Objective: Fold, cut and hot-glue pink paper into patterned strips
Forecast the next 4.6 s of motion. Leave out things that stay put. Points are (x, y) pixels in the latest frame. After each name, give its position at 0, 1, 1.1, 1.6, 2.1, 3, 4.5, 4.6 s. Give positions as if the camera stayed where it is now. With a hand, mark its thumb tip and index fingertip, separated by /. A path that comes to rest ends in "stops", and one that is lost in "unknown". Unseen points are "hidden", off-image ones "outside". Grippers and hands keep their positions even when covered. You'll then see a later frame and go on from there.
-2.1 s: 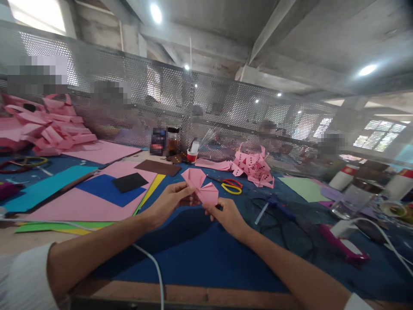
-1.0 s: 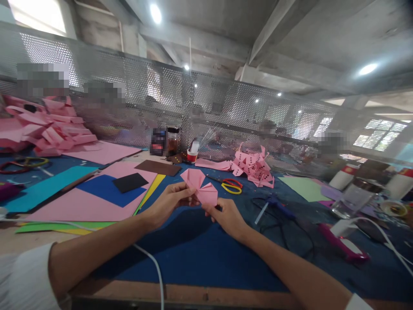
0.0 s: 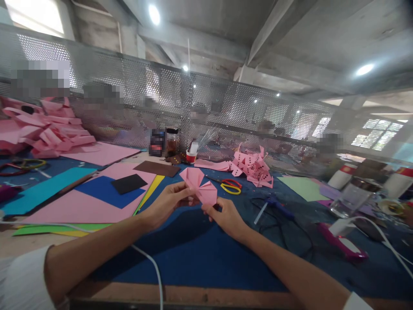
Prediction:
left hand: (198, 190)/(197, 194) (196, 189)/(195, 196) (196, 189)/(195, 196) (195, 188)/(195, 195) (196, 188)/(198, 192) (183, 183)/(187, 187) (190, 184)/(190, 185) (190, 184)/(191, 184)
right hand: (202, 204)/(205, 214) (202, 205)/(205, 215) (202, 206)/(205, 215) (202, 206)/(206, 215) (207, 202)/(210, 204) (221, 192)/(215, 185) stops

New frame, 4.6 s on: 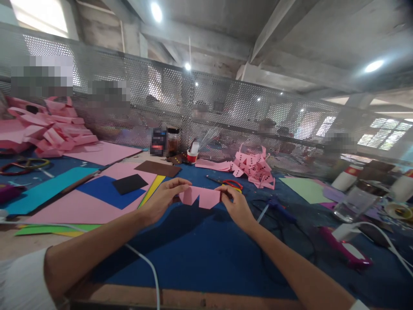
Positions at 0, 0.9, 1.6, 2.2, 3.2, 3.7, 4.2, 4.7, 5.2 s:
pink folded paper glasses: (200, 194) (199, 194) (200, 195) (204, 204) (208, 220) (204, 235) (204, 228) stops
left hand: (190, 186)/(191, 185) (189, 181)/(192, 182) (190, 183)/(192, 182) (195, 189)/(196, 186) (198, 202)/(203, 197) (211, 206)/(208, 207) (208, 205)/(205, 207) stops
right hand: (223, 195)/(214, 190) (223, 195)/(215, 192) (223, 194)/(216, 192) (223, 188)/(220, 191) (216, 198)/(213, 199) (211, 204)/(209, 205) stops

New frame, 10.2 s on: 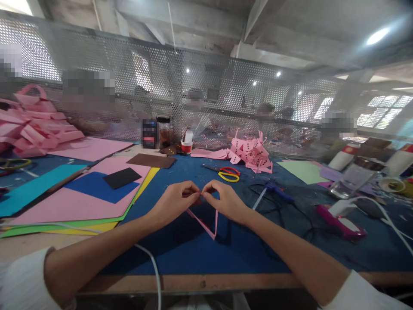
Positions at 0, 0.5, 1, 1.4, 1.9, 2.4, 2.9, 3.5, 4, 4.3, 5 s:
pink folded paper glasses: (198, 220) (196, 223) (195, 222) (195, 223) (196, 220) (197, 218) (197, 218) (197, 218) (197, 216) (193, 216) (189, 218)
left hand: (201, 194)/(200, 196) (197, 198)/(199, 200) (198, 198)/(200, 199) (197, 198)/(201, 201) (199, 196)/(201, 199) (200, 193)/(201, 196) (200, 193)/(200, 197) (200, 193)/(200, 196) (201, 192)/(200, 196) (198, 186)/(196, 190) (192, 180)/(192, 185)
right hand: (205, 194)/(203, 194) (204, 198)/(203, 198) (204, 197)/(203, 197) (204, 198)/(203, 200) (203, 196)/(203, 199) (203, 195)/(203, 197) (203, 194)/(203, 196) (203, 194)/(202, 197) (204, 192)/(202, 195) (210, 182)/(206, 194) (209, 204)/(207, 204)

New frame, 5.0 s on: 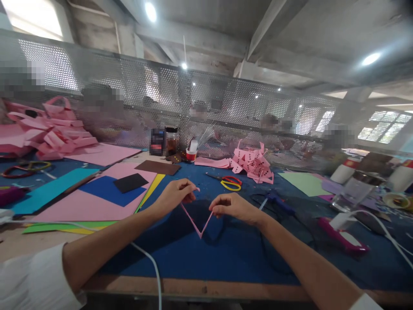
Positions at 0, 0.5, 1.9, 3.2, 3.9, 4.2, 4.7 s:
pink folded paper glasses: (193, 223) (194, 221) (202, 205) (199, 201) (198, 203) stops
left hand: (197, 187)/(197, 192) (195, 187)/(195, 189) (210, 211)/(205, 203) (204, 202)/(204, 204) (205, 204)/(205, 206) stops
right hand: (213, 210)/(211, 211) (213, 210)/(210, 209) (211, 205)/(208, 203) (213, 197)/(211, 200) (210, 203)/(210, 206) (210, 203)/(210, 206) (208, 206)/(210, 208)

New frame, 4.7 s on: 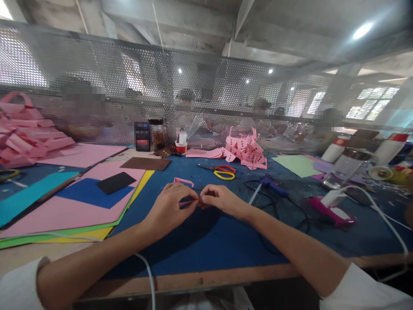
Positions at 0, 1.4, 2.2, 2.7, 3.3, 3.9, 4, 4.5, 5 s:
left hand: (195, 200)/(196, 203) (194, 196)/(195, 197) (194, 196)/(197, 196) (194, 197)/(195, 199) (194, 196)/(193, 198) (194, 196)/(194, 200) (195, 196)/(194, 200) (194, 196)/(194, 198) (188, 183)/(194, 194)

